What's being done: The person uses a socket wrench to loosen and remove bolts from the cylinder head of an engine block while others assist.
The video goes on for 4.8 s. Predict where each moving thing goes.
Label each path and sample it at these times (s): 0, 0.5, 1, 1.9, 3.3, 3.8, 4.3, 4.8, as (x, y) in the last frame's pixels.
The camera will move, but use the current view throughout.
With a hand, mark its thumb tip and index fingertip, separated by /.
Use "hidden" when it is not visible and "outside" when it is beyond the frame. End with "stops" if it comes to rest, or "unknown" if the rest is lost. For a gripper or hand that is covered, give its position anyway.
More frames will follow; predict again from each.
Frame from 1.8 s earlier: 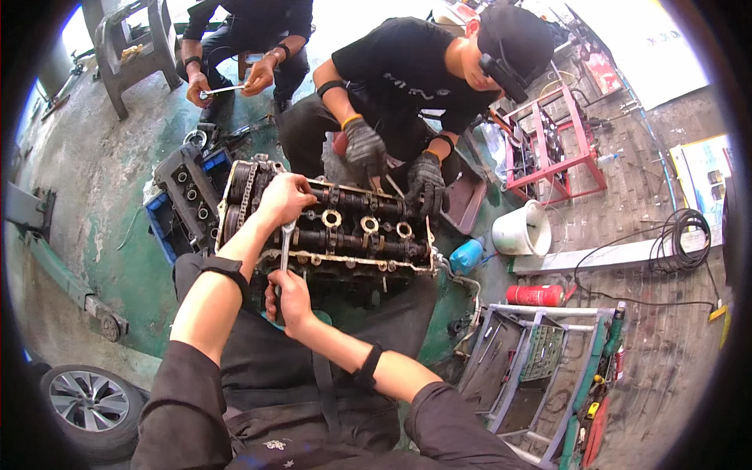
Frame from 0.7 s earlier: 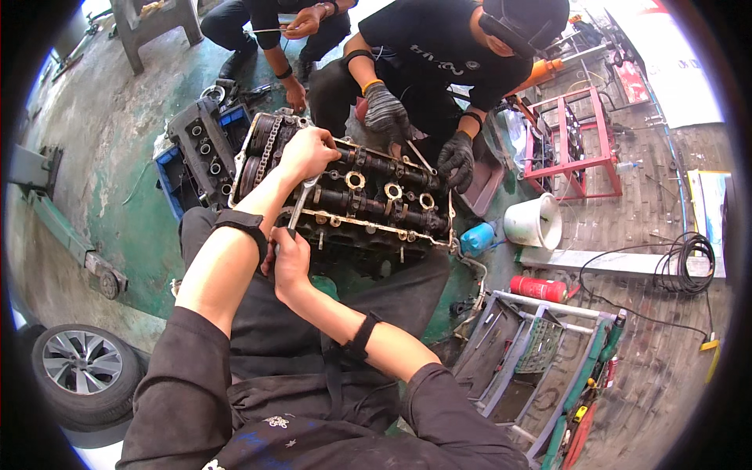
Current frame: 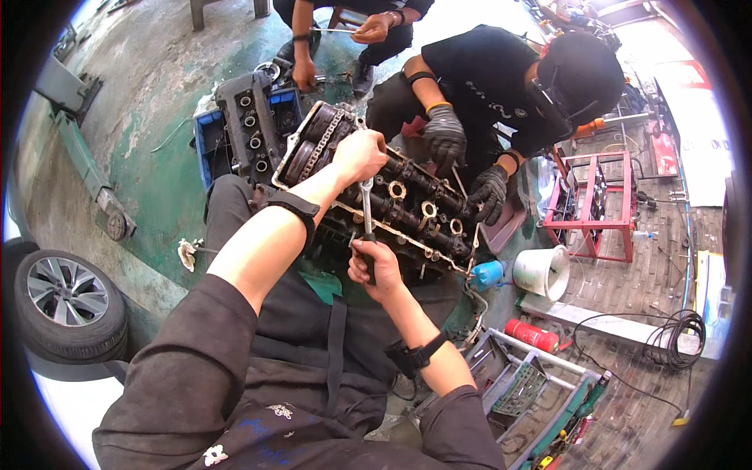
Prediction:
chrome ratchet wrench with black grip: (369, 228) (334, 219) (363, 220) (358, 218) (359, 223) (332, 217) (391, 219) (356, 222)
left hand: (384, 155)/(381, 153) (384, 160)/(382, 159) (376, 156)/(367, 152) (368, 156)/(366, 152) (378, 155)/(372, 150) (386, 159)/(381, 154) (381, 154)/(378, 150) (383, 158)/(385, 155)
right hand: (357, 241)/(358, 252) (313, 224)/(311, 238) (358, 242)/(362, 251) (350, 233)/(350, 239) (355, 237)/(348, 247) (312, 219)/(313, 229) (388, 225)/(382, 236) (333, 226)/(334, 236)

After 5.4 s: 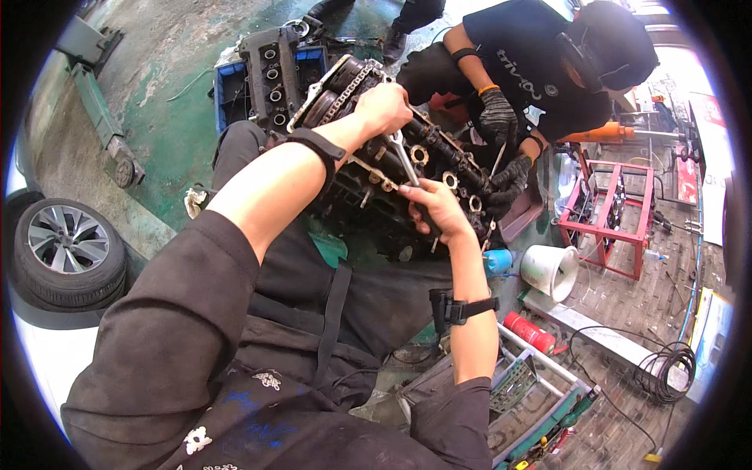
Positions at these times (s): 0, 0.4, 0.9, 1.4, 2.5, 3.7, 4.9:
chrome ratchet wrench with black grip: (412, 179) (374, 187) (353, 174) (378, 176) (396, 185) (320, 185) (334, 198)
left hand: (404, 109)/(403, 107) (409, 117)/(409, 114) (401, 132)/(376, 117) (399, 126)/(370, 127) (386, 134)/(377, 133) (375, 152)/(376, 142) (418, 149)/(424, 122)
right hand: (403, 187)/(404, 194) (358, 185)/(358, 199) (339, 171)/(335, 184) (374, 184)/(366, 192) (399, 197)/(393, 197) (306, 178)/(299, 196) (318, 189)/(313, 205)

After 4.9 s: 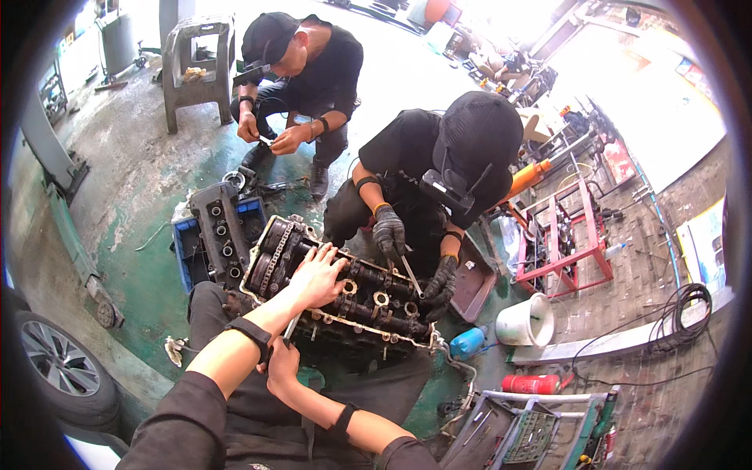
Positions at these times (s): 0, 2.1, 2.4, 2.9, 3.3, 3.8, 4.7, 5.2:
chrome ratchet wrench with black grip: (287, 336) (326, 338) (297, 336) (335, 329) (320, 335) (275, 327) (285, 330) (336, 328)
left hand: (343, 280)/(342, 256) (337, 270)/(331, 246) (340, 274)/(340, 247) (324, 261)/(320, 241) (331, 267)/(329, 244) (321, 265)/(326, 240) (332, 271)/(339, 250) (320, 261)/(318, 243)
right hand: (272, 331)/(272, 345) (315, 346)/(317, 353) (287, 334)/(282, 342) (329, 335)/(331, 341) (312, 337)/(313, 350) (267, 323)/(262, 332) (274, 329)/(271, 337) (334, 334)/(333, 336)

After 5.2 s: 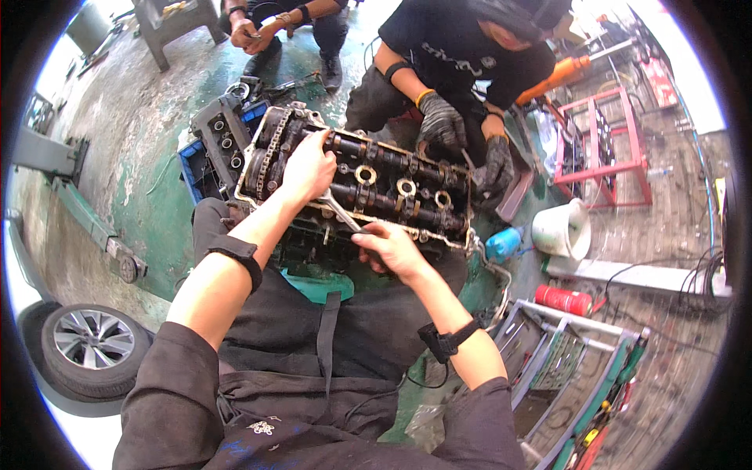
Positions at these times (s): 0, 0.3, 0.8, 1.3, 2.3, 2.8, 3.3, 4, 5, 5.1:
chrome ratchet wrench with black grip: (355, 227) (344, 236) (308, 242) (363, 215) (348, 230) (345, 240) (308, 241) (329, 245) (345, 240) (345, 237)
left hand: (331, 149)/(327, 130) (339, 154)/(339, 127) (343, 158)/(352, 130) (327, 150)/(326, 127) (330, 154)/(338, 131) (339, 153)/(347, 133) (346, 146)/(345, 131) (345, 142)/(333, 147) (333, 143)/(333, 145) (338, 145)/(338, 145)
right hand: (352, 235)/(352, 237) (333, 245)/(335, 256) (290, 243)/(290, 251) (363, 224)/(367, 233) (338, 238)/(342, 246) (335, 255)/(340, 267) (293, 251)/(295, 267) (315, 254)/(323, 266) (331, 249)/(337, 259) (331, 246)/(337, 261)

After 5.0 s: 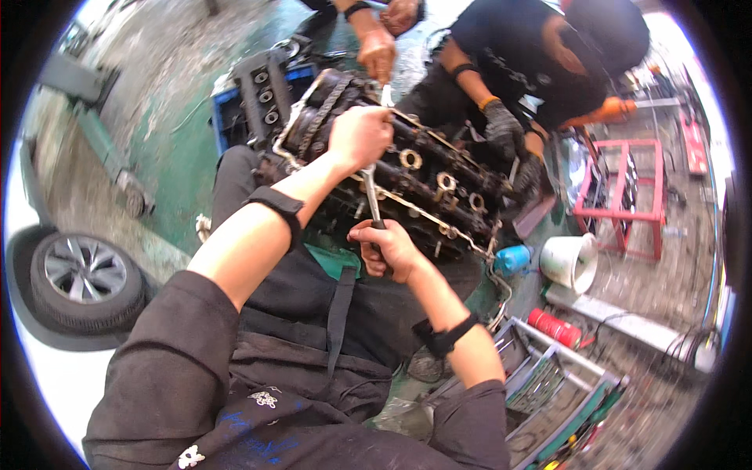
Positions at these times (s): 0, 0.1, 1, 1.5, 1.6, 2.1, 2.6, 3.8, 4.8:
chrome ratchet wrench with black grip: (376, 217) (377, 215) (386, 206) (331, 207) (327, 206) (371, 206) (338, 213) (340, 220) (379, 221)
left hand: (384, 118)/(383, 120) (389, 122)/(388, 121) (378, 122)/(381, 120) (391, 123)/(394, 121) (386, 124)/(389, 121) (376, 127)/(372, 129) (385, 129)/(382, 130) (390, 135)/(391, 131) (388, 127)/(388, 125)
right hand: (361, 223)/(364, 235) (362, 221)/(364, 237) (378, 216)/(382, 225) (316, 204)/(311, 215) (313, 206)/(310, 222) (372, 212)/(366, 224) (326, 214)/(326, 230) (327, 210)/(320, 228) (365, 230)/(367, 240)

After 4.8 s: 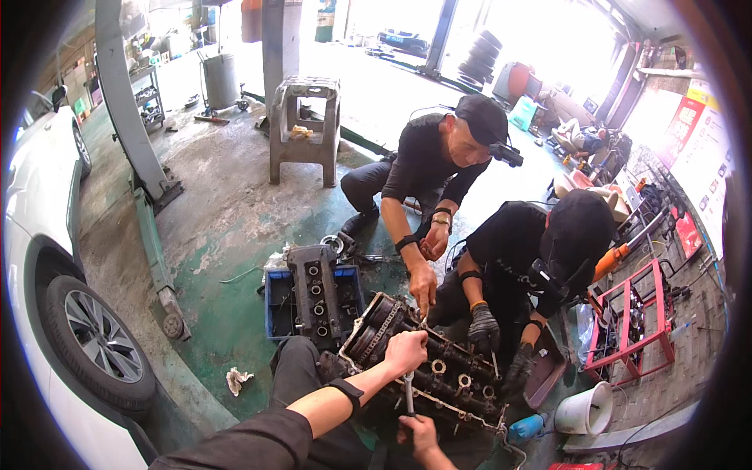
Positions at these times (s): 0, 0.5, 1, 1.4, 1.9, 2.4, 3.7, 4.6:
chrome ratchet wrench with black grip: (411, 410) (399, 404) (412, 406) (382, 403) (428, 396) (402, 410) (382, 403) (402, 407)
right hand: (400, 416)/(400, 423) (386, 409)/(386, 415) (402, 415)/(401, 422) (371, 404)/(365, 409) (429, 401)/(428, 410) (389, 419)/(394, 424) (372, 406)/(365, 412) (400, 413)/(395, 423)

